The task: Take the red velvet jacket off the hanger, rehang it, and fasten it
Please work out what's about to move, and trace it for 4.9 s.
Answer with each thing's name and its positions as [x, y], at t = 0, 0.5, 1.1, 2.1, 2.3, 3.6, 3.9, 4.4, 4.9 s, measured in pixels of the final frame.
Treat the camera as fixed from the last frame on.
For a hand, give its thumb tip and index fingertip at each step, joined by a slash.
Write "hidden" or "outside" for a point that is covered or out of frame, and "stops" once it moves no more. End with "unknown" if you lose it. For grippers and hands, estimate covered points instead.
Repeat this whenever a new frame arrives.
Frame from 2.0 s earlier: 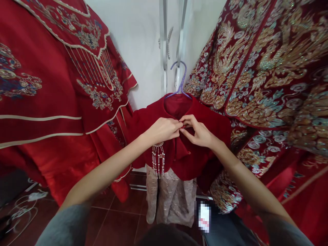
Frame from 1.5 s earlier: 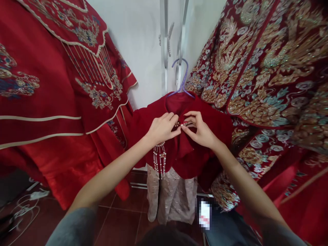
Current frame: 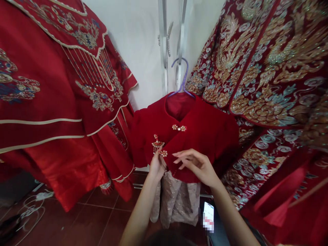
left hand: [162, 146]/[170, 148] [162, 149]/[162, 150] [159, 146]/[154, 141] [161, 142]/[157, 139] [159, 143]/[157, 140] [160, 142]/[160, 139] [161, 146]/[161, 140] [156, 152]/[157, 144] [161, 146]/[158, 139]
right hand: [182, 162]/[177, 158] [168, 159]/[167, 155] [165, 148]/[170, 146] [162, 141]/[165, 140] [164, 141]/[166, 140] [161, 142]/[161, 139] [161, 144]/[160, 141] [166, 145]/[163, 144] [168, 145]/[165, 144]

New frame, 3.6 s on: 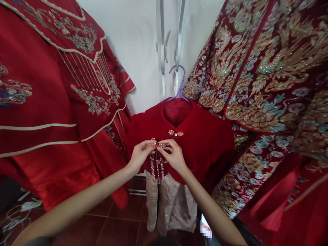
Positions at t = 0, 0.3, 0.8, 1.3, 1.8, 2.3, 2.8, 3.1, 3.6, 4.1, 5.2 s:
left hand: [158, 147]/[157, 143] [158, 151]/[159, 145] [153, 157]/[155, 149] [159, 151]/[155, 144] [157, 152]/[156, 141] [159, 149]/[159, 143] [157, 146]/[158, 143] [154, 150]/[155, 143] [165, 171]/[162, 157] [171, 171]/[163, 155] [158, 163]/[147, 155]
right hand: [159, 147]/[159, 143] [159, 149]/[158, 146] [164, 150]/[161, 148] [166, 150]/[163, 149] [163, 146]/[160, 145] [162, 146]/[161, 143] [162, 144]/[159, 143] [171, 145]/[167, 142] [170, 163]/[170, 159] [173, 163]/[174, 163] [167, 171]/[169, 171]

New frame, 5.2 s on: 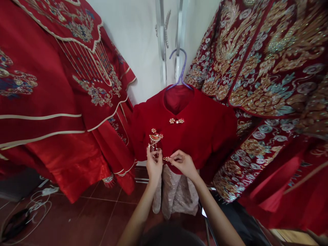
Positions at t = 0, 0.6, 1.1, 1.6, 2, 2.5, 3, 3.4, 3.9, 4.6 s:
red velvet jacket: [182, 131] [183, 130] [185, 130] [187, 130] [187, 130] [187, 130] [187, 131] [191, 131] stops
left hand: [160, 152]/[149, 144] [161, 152]/[152, 144] [161, 151]/[160, 151] [165, 154]/[161, 152] stops
right hand: [169, 158]/[171, 158] [170, 153]/[166, 151] [168, 151]/[166, 150] [168, 152]/[164, 151] [168, 151]/[165, 150] [168, 150]/[165, 149] [167, 150]/[164, 149] [166, 150]/[164, 151] [166, 151]/[164, 151] [165, 149]/[164, 148]

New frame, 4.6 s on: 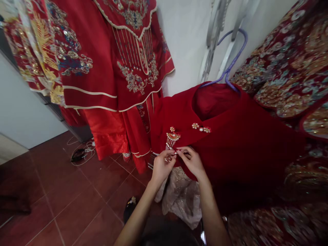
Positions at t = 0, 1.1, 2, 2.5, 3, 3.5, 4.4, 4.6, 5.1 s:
red velvet jacket: [218, 143] [215, 144] [218, 145] [217, 144] [215, 142] [214, 142] [210, 136] [210, 137] [205, 139]
left hand: [176, 157]/[176, 153] [174, 162]/[176, 156] [173, 154]/[173, 154] [170, 157]/[170, 154] [173, 134]/[175, 134] [181, 136]/[178, 136] [202, 129]/[205, 124] [204, 129]/[202, 124] [201, 130]/[202, 131]
right hand: [178, 152]/[177, 150] [181, 148]/[179, 152] [175, 155]/[176, 153] [173, 156]/[174, 153] [185, 172]/[187, 170] [194, 173]/[194, 170] [204, 171]/[203, 165] [209, 171]/[208, 167] [206, 173]/[205, 170]

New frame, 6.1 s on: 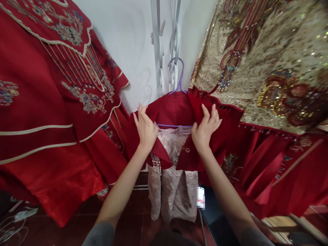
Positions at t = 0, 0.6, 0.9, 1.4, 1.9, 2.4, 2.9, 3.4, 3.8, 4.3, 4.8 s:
red velvet jacket: [177, 126] [182, 117] [182, 111] [122, 146] [127, 146] [135, 146] stops
pink brocade sleeveless dress: [172, 176] [172, 176] [172, 176] [186, 158] [186, 163] [189, 167] [184, 165] [183, 162] [175, 173] [187, 190] [198, 186]
left hand: [153, 121]/[149, 105] [138, 124]/[141, 108] [126, 107]/[128, 101] [123, 118]/[119, 117] unknown
right hand: [197, 124]/[203, 104] [226, 122]/[225, 109] [237, 91]/[231, 82] [206, 110]/[209, 114] [207, 113]/[210, 114] [210, 111]/[210, 111] [212, 110]/[210, 111] [214, 108]/[213, 109] [218, 133]/[220, 136] [240, 132]/[239, 133] [246, 119]/[245, 120]

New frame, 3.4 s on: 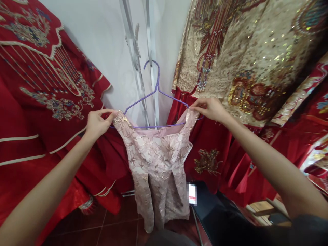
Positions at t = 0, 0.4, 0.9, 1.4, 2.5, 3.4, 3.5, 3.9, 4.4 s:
pink brocade sleeveless dress: [159, 165] [154, 177] [161, 194] [166, 188] [160, 174] [157, 174] [158, 173] [159, 173] [164, 168]
left hand: [115, 112]/[115, 112] [102, 142]/[104, 140] [118, 163]/[123, 162] [133, 124]/[131, 127] [121, 119]/[120, 120] [107, 124]/[107, 126] [106, 126]/[106, 128] [105, 125]/[105, 125] [124, 119]/[122, 111]
right hand: [191, 109]/[191, 109] [199, 132]/[200, 134] [213, 131]/[214, 131] [217, 118]/[217, 119] [218, 114]/[218, 114] [188, 109]/[187, 110] [187, 108]/[187, 109] [187, 108]/[186, 110] [189, 105]/[190, 108]

